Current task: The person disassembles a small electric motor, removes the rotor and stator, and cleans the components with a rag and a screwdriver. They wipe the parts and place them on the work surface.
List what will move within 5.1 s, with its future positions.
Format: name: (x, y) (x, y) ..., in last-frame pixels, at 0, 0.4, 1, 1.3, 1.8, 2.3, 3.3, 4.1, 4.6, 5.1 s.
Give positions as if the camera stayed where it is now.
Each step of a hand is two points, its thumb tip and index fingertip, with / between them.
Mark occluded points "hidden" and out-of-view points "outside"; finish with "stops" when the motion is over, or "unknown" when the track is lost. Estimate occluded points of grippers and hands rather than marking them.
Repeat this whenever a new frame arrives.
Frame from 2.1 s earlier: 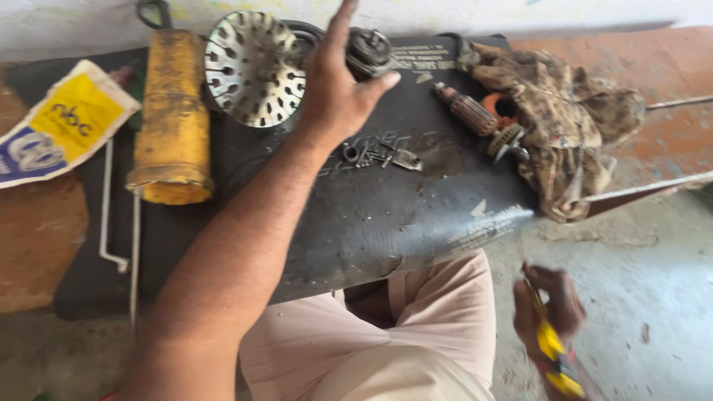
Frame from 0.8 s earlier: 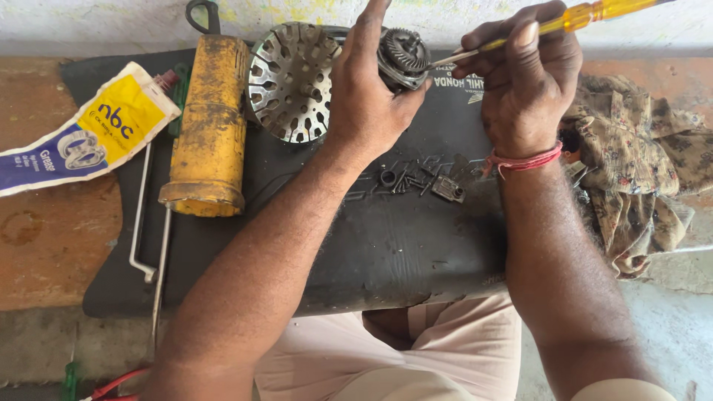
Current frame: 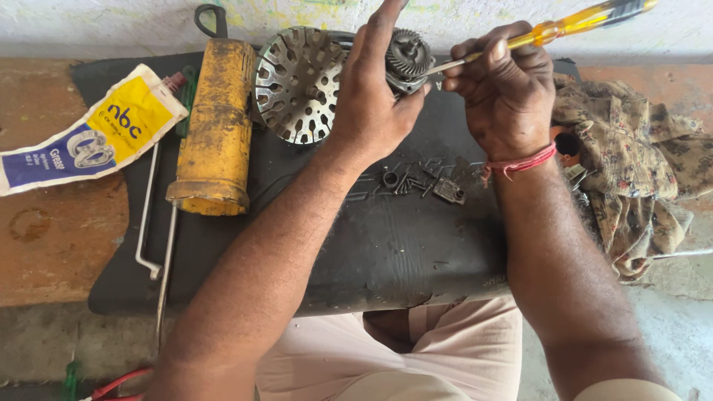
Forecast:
bevel gear and spindle assembly: (408, 59) (407, 55) (409, 54) (404, 50) (401, 48) (399, 47) (395, 49) (403, 56) (395, 49) (394, 41)
yellow-handled screwdriver: (543, 33) (542, 35) (524, 35) (533, 40) (532, 44) (551, 42) (527, 44) (538, 47) (535, 54) (522, 64)
left hand: (428, 84)/outside (432, 85)/(401, 5) (437, 88)/(407, 13) (437, 81)/(398, 8) (434, 79)/(393, 4) (411, 76)/(393, 0) (438, 81)/(387, 20) (417, 86)/(400, 2) (417, 77)/(389, 1) (422, 69)/outside
right hand: (500, 42)/(492, 48) (507, 37)/(499, 41) (506, 33)/(488, 37) (503, 40)/(491, 40) (498, 44)/(489, 44) (496, 48)/(497, 41) (496, 45)/(486, 43) (500, 49)/(496, 48) (487, 54)/(484, 57) (482, 58)/(481, 57)

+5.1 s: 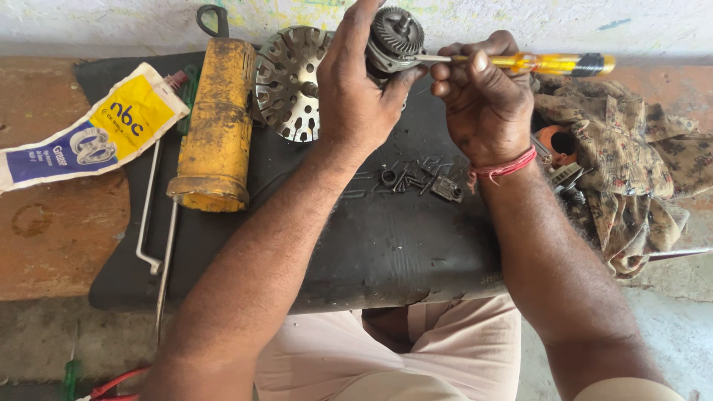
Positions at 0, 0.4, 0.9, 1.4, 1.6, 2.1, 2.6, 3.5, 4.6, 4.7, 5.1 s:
bevel gear and spindle assembly: (396, 39) (399, 45) (401, 49) (403, 47) (401, 47) (411, 62) (419, 70) (422, 89) (437, 106) (438, 105) (439, 113)
yellow-handled screwdriver: (521, 62) (519, 72) (530, 71) (513, 74) (512, 75) (654, 293) (572, 323) outside hidden hidden hidden
dirty patterned rag: (619, 163) (619, 163) (619, 163) (619, 163) (619, 163) (619, 163) (619, 163) (619, 163) (609, 180) (622, 161) (619, 172)
left hand: (423, 67)/outside (423, 75)/(398, 3) (425, 79)/(396, 6) (432, 74)/(400, 7) (427, 80)/(400, 14) (439, 91)/(412, 35) (442, 98)/(420, 37) (433, 110)/(430, 45) (446, 144)/(444, 58) (446, 144)/(442, 60) (450, 146)/(441, 81)
right hand: (481, 56)/(481, 55) (475, 66)/(479, 56) (479, 64)/(488, 62) (480, 60)/(478, 59) (483, 67)/(482, 60) (615, 254)/(605, 240) (577, 267)/(583, 271) outside (618, 71)/(626, 77) (683, 63)/(694, 72) outside

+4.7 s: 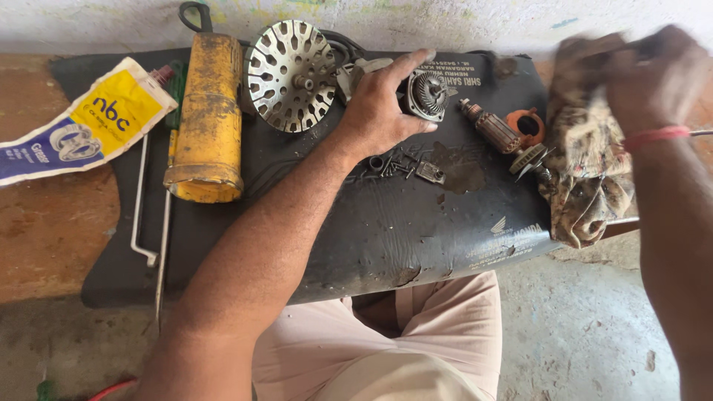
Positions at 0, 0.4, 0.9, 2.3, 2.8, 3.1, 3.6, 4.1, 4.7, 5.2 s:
bevel gear and spindle assembly: (427, 95) (427, 102) (424, 101) (430, 102) (428, 101) (431, 104) (437, 110) (436, 102) stops
left hand: (435, 130)/(429, 53) (439, 132)/(428, 73) (438, 129)/(425, 84) (446, 128)/(428, 82) (444, 126)/(425, 81) (446, 130)/(430, 81) (444, 139)/(439, 85) (449, 129)/(436, 82) (450, 132)/(436, 82) (446, 125)/(431, 79)
right hand: (632, 53)/(642, 61) (676, 42)/(663, 52) (466, 102)/(475, 101) (455, 124)/(454, 117) (450, 123)/(451, 114) (450, 123)/(467, 102) (452, 119)/(471, 111) (454, 119)/(478, 110) (460, 111)/(461, 106) (450, 118)/(453, 114)

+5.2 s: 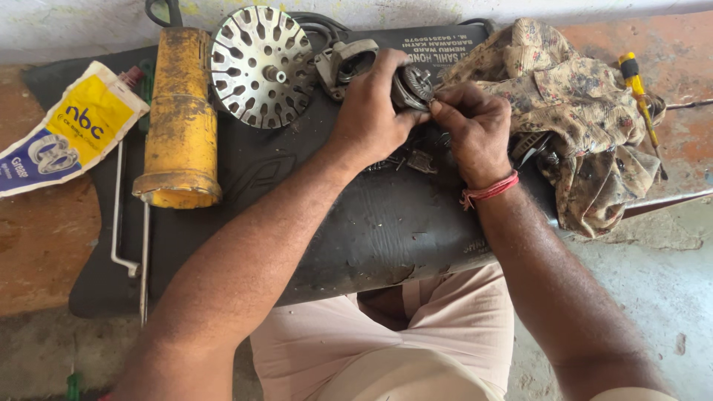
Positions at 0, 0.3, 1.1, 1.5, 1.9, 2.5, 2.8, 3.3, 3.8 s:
left hand: (430, 113)/(408, 63) (425, 112)/(408, 61) (432, 116)/(411, 64) (434, 125)/(425, 79) (432, 124)/(418, 68) (415, 104)/(410, 57) (433, 101)/(410, 51) (432, 112)/(415, 49) (432, 115)/(419, 52)
right hand: (434, 105)/(437, 100) (433, 104)/(436, 102) (438, 101)/(441, 96) (445, 95)/(440, 89) (443, 100)/(444, 96) (434, 108)/(436, 103) (491, 79)/(486, 78) (491, 78)/(495, 79) (476, 83)/(486, 75)

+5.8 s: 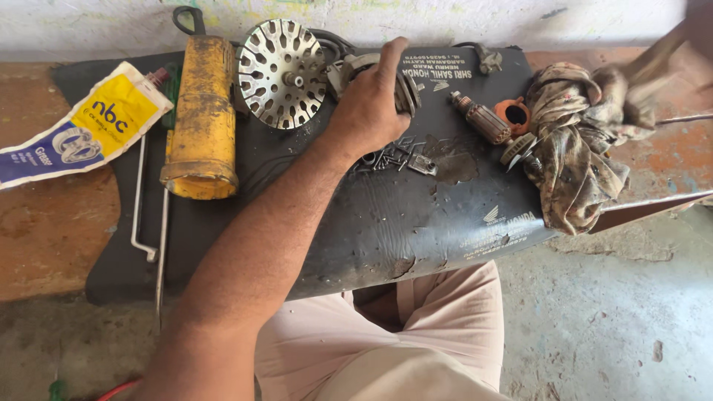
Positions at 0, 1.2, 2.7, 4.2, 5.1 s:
bevel gear and spindle assembly: (405, 92) (425, 78) (416, 69) (451, 61) (444, 69)
left hand: (407, 111)/(405, 39) (416, 96)/(428, 49) (396, 52)/(384, 74) (326, 6)/(339, 16) (321, 15)/(327, 6)

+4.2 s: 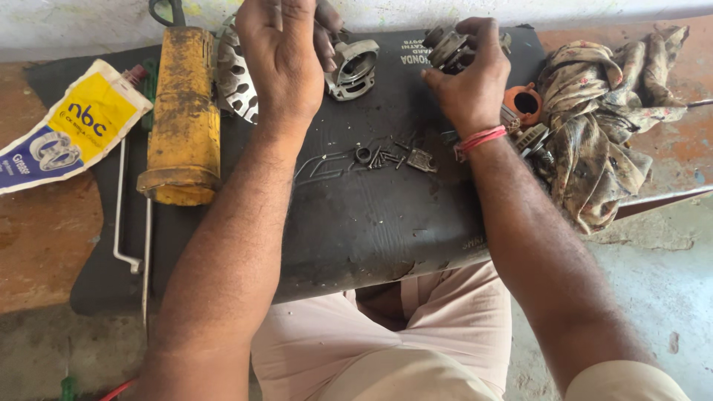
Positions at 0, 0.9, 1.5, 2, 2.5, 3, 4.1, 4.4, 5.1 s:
small dark metal sleeve ring: (363, 155) (363, 155) (388, 107) (409, 67) (402, 76) (397, 69) (399, 73) (405, 67) (367, 66)
left hand: outside/(318, 3) (290, 5)/outside outside (402, 80)/(406, 42) (413, 91)/(407, 63) (392, 59)/(389, 76) (398, 62)/(388, 69) (408, 79)/(404, 63) (405, 57)/(388, 68)
right hand: (428, 66)/(466, 27) (420, 55)/(441, 34) (360, 160)/(362, 140) (424, 68)/(422, 53) (414, 79)/(428, 68) (409, 85)/(419, 63) (406, 87)/(423, 64) (416, 74)/(429, 54) (464, 54)/(464, 49)

